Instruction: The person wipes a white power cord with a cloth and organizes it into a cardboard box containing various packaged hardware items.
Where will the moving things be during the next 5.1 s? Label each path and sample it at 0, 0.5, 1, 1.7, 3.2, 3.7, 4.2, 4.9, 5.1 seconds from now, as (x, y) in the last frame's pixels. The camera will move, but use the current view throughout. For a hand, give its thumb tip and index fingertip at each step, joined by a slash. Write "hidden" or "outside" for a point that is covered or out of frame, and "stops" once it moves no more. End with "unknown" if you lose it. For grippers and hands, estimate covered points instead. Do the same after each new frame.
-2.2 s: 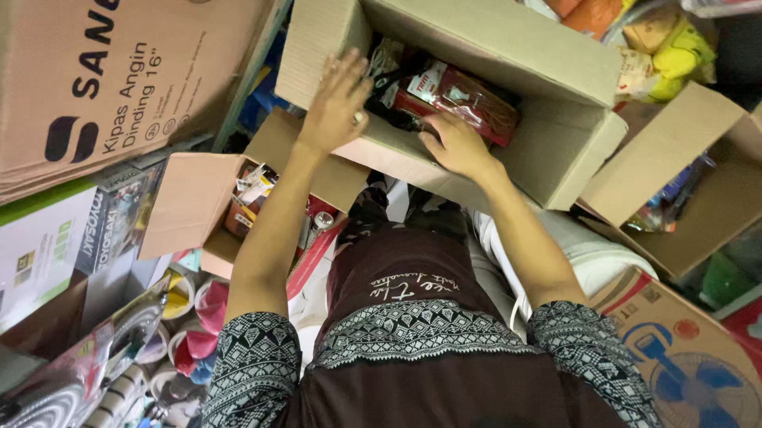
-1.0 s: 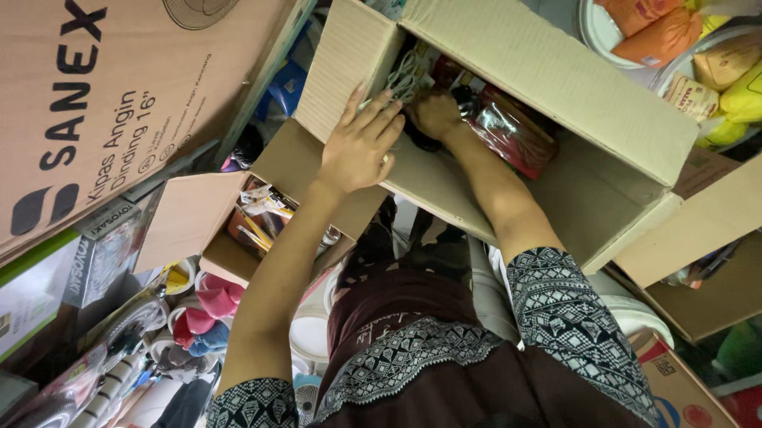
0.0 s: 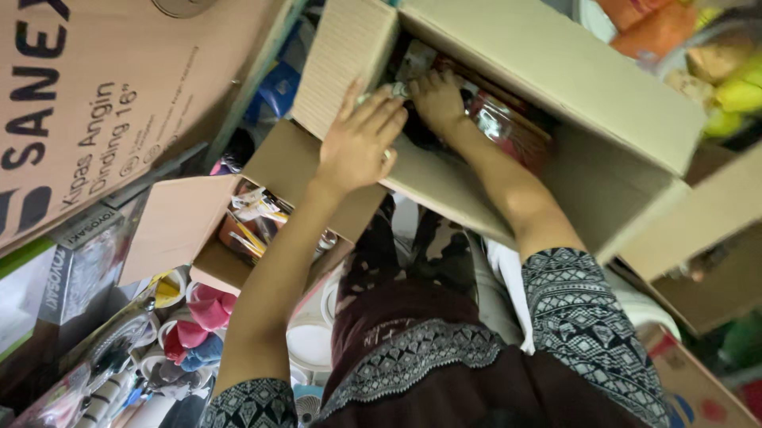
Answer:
thick white coiled power cord: hidden (489, 133) (492, 133) (497, 156) outside outside outside outside outside
pale yellow cloth: (387, 156) (392, 161) (390, 163) (390, 168) (738, 408) (705, 410) outside outside outside
left hand: (391, 152)/(401, 113) (399, 156)/(412, 123) (398, 156)/(412, 124) (397, 162)/(411, 132) (730, 395)/(759, 378) (728, 420)/(745, 401) outside outside outside
right hand: (417, 97)/(415, 82) (492, 155)/(511, 130) (510, 154)/(508, 133) (499, 183)/(496, 170) outside (750, 403)/(746, 386) outside (726, 425)/outside outside

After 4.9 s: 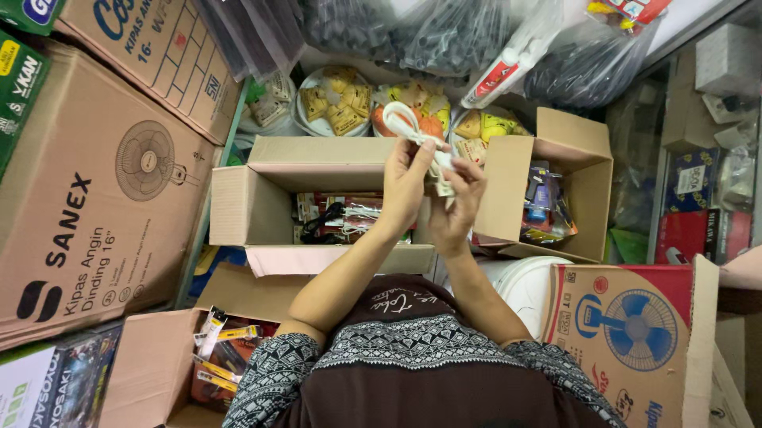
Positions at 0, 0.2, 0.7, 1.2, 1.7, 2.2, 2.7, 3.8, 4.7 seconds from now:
thick white coiled power cord: (411, 128) (388, 123) (410, 139) (427, 144) (459, 173) (438, 164) (444, 168) (441, 172) (435, 160)
pale yellow cloth: (443, 181) (472, 176) (440, 168) (494, 160) (473, 166) (448, 157) (462, 161) (455, 175) (461, 146)
left hand: (428, 143)/(434, 140) (406, 134)/(415, 127) (422, 153)/(433, 150) (429, 162)/(433, 165) (446, 189)/(444, 187) (437, 178)/(435, 169) (439, 181)/(432, 175) (436, 181)/(424, 170) (434, 177)/(439, 179)
right hand: (435, 186)/(445, 167) (501, 183)/(514, 159) (430, 160)/(432, 148) (535, 170)/(526, 147) (509, 143)/(490, 137) (454, 167)/(452, 141) (489, 153)/(483, 134) (458, 163)/(458, 156) (485, 165)/(473, 136)

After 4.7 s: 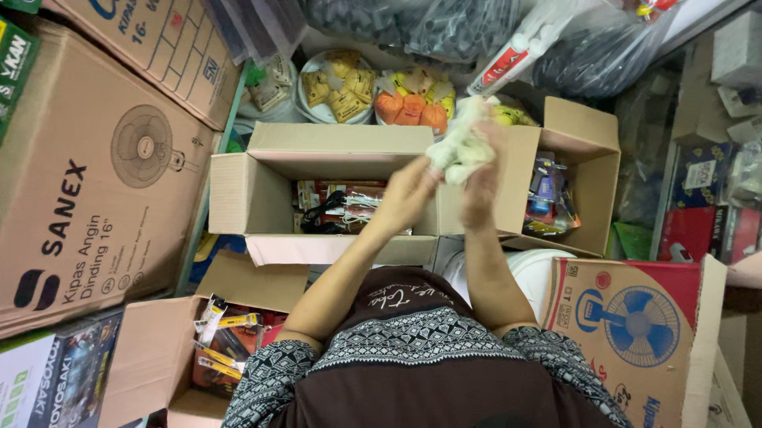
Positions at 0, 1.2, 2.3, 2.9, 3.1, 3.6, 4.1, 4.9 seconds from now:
thick white coiled power cord: (438, 157) (441, 172) (541, 46) outside outside outside hidden hidden
pale yellow cloth: (466, 143) (449, 204) (535, 106) outside outside outside outside outside
left hand: (437, 174)/(442, 176) (443, 183)/(449, 174) (556, 41)/(546, 52) outside outside outside outside outside
right hand: (489, 163)/(478, 133) (453, 183)/(458, 151) (546, 93)/(558, 73) outside outside outside outside outside

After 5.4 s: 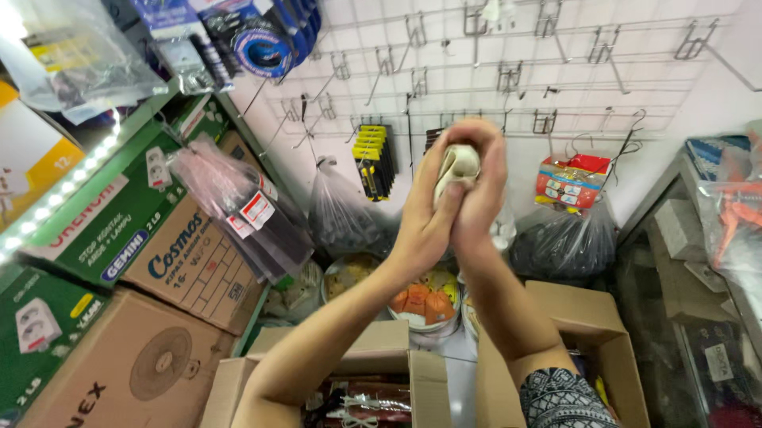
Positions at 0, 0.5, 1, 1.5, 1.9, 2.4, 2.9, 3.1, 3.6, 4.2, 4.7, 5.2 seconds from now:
pale yellow cloth: (457, 170) (344, 311) outside outside outside outside outside outside outside outside outside outside
left hand: (458, 184)/(449, 139) (345, 314)/(351, 287) outside/(296, 422) outside outside outside outside outside outside outside outside outside
right hand: (500, 144)/(461, 138) (339, 354)/(343, 315) outside/(281, 414) outside outside outside outside outside outside outside outside outside

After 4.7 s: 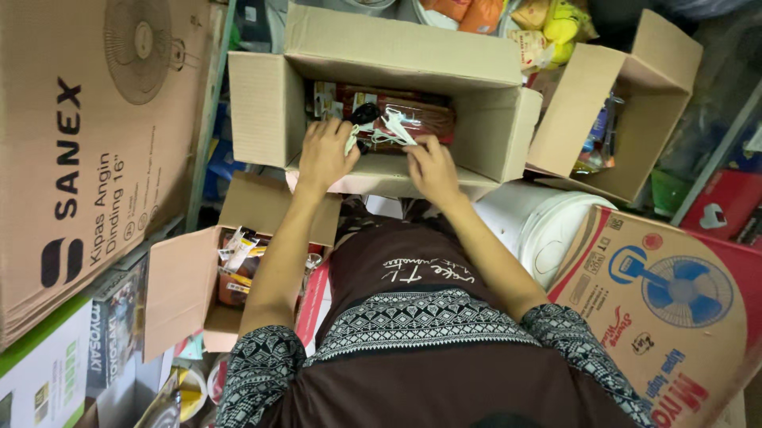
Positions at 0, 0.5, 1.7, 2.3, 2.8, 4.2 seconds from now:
pale yellow cloth: (351, 140) (386, 161) (553, 163) (562, 169) (538, 164) (526, 155)
thin white bundled cord: (398, 126) (436, 160) (512, 152) (536, 182) (520, 167) (529, 176)
left hand: (355, 145)/(349, 132) (392, 161)/(395, 145) (493, 152)/(491, 148) (507, 177)/(506, 166) (494, 158)/(494, 152) (504, 177)/(509, 164)
right hand: (411, 158)/(407, 149) (441, 164)/(444, 154) (572, 177)/(579, 149) (590, 170)/(570, 149) (556, 159)/(565, 138) (532, 150)/(527, 136)

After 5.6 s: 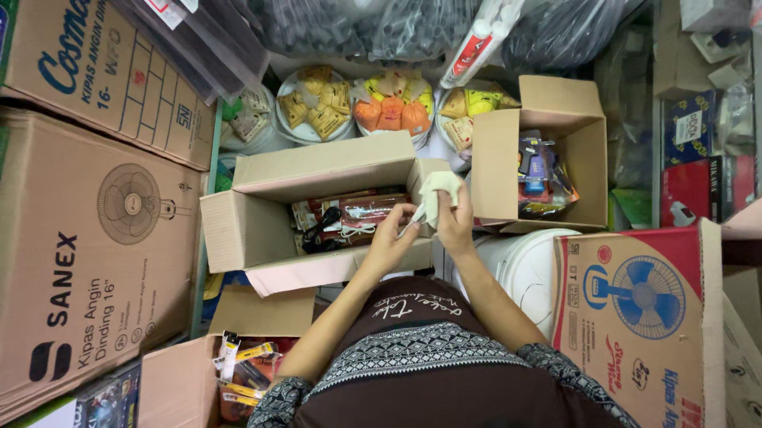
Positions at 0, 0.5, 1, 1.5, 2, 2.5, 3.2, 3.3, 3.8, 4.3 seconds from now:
pale yellow cloth: (438, 194) (425, 198) (436, 188) (423, 204) (419, 200) (427, 202) (453, 190) (453, 190) (407, 201) (423, 217)
thin white bundled cord: (416, 218) (409, 211) (421, 210) hidden hidden hidden (419, 205) (409, 192) (386, 177) (371, 136)
left hand: (416, 224)/(417, 211) (409, 221)/(408, 211) (418, 221)/(417, 216) (412, 217)/(415, 214) (411, 219)/(414, 215) (415, 216)/(421, 211) (423, 213)/(426, 213) (411, 206)/(416, 204) (390, 184)/(387, 175) (369, 130)/(361, 106)
right hand: (440, 189)/(441, 173) (426, 208)/(426, 182) (435, 191)/(436, 177) (421, 211)/(424, 192) (418, 207)/(425, 183) (425, 209)/(432, 187) (463, 184)/(455, 172) (459, 191)/(448, 177) (402, 212)/(407, 188) (419, 208)/(423, 185)

